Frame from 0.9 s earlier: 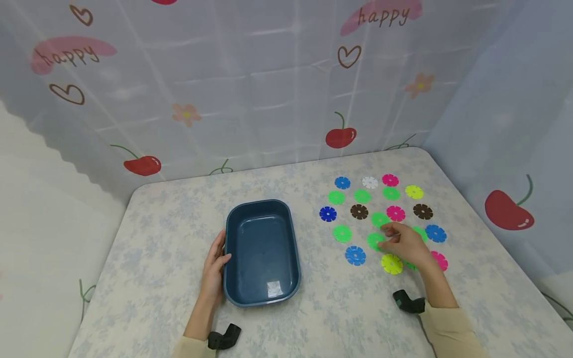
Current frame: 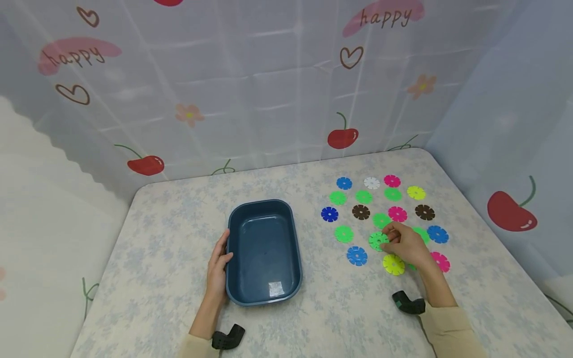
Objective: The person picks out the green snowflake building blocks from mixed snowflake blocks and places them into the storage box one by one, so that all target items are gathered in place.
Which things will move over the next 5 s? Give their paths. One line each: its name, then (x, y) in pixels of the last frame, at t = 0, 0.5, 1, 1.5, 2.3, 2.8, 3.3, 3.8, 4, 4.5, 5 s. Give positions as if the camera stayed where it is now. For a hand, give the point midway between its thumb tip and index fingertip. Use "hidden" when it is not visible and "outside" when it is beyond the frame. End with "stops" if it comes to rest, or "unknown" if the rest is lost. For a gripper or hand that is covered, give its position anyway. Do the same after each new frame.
green snowflake block: (379, 241) (380, 239) (363, 225) (316, 222) (265, 215) (253, 222) (251, 224) stops
right hand: (384, 240) (389, 235) (371, 222) (324, 218) (272, 211) (260, 217) (258, 219) (258, 220) (258, 221) (258, 213) (317, 211)

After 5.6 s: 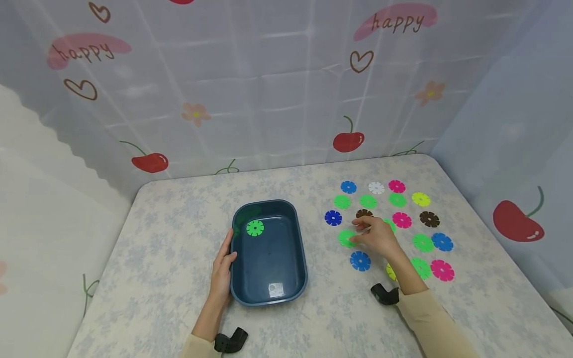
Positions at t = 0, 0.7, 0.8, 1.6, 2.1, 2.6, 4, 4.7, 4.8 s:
green snowflake block: (347, 239) (348, 238) (347, 238) (349, 236) (343, 228) (315, 213) (255, 244) stops
right hand: (354, 232) (352, 238) (352, 238) (358, 232) (353, 223) (324, 209) (263, 239) stops

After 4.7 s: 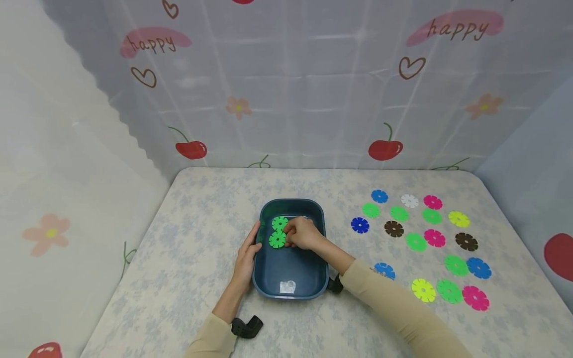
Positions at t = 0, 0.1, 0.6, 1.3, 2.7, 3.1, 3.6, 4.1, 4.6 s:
green snowflake block: (449, 291) (449, 291) (449, 291) (449, 291) (449, 291) (450, 288) (449, 289) (454, 289) (438, 262)
right hand: (287, 235) (288, 234) (303, 224) (420, 231) (460, 289) (456, 290) (458, 291) (467, 288) (450, 260)

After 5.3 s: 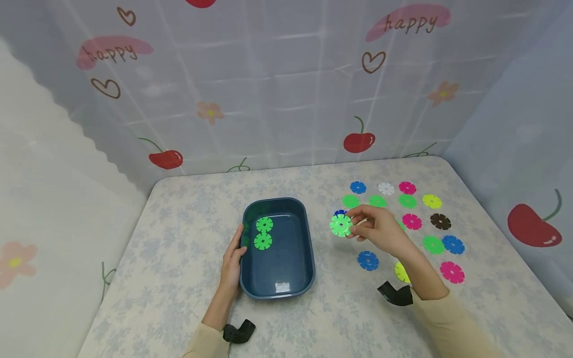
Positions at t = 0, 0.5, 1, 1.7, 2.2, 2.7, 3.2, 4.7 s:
green snowflake block: (341, 225) (294, 235) (271, 249) (266, 257) stops
right hand: (351, 223) (303, 231) (278, 245) (272, 252) (272, 253) (272, 254) (271, 253) (437, 231)

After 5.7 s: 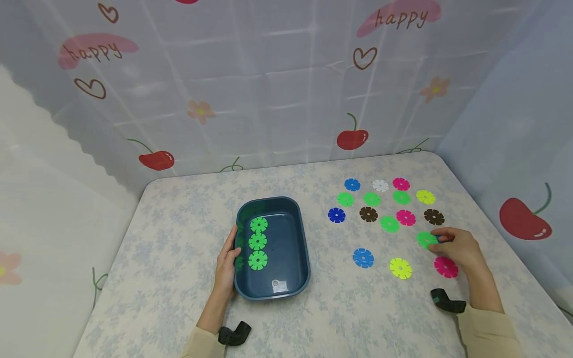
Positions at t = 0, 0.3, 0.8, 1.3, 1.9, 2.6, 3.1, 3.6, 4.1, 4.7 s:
green snowflake block: (427, 240) (427, 239) (427, 239) (420, 235) (354, 225) (276, 254) (261, 276) (262, 282) stops
right hand: (434, 241) (433, 241) (435, 241) (431, 235) (364, 224) (285, 251) (269, 270) (268, 276) stops

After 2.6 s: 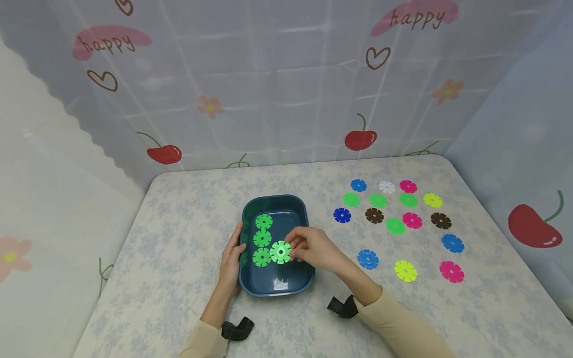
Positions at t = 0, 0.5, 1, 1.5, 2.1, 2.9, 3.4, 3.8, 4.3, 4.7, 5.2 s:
green snowflake block: (281, 252) (266, 273) (266, 279) stops
right hand: (290, 249) (274, 267) (272, 273) (271, 273) (271, 272) (294, 253) (383, 212) (404, 215) (401, 224) stops

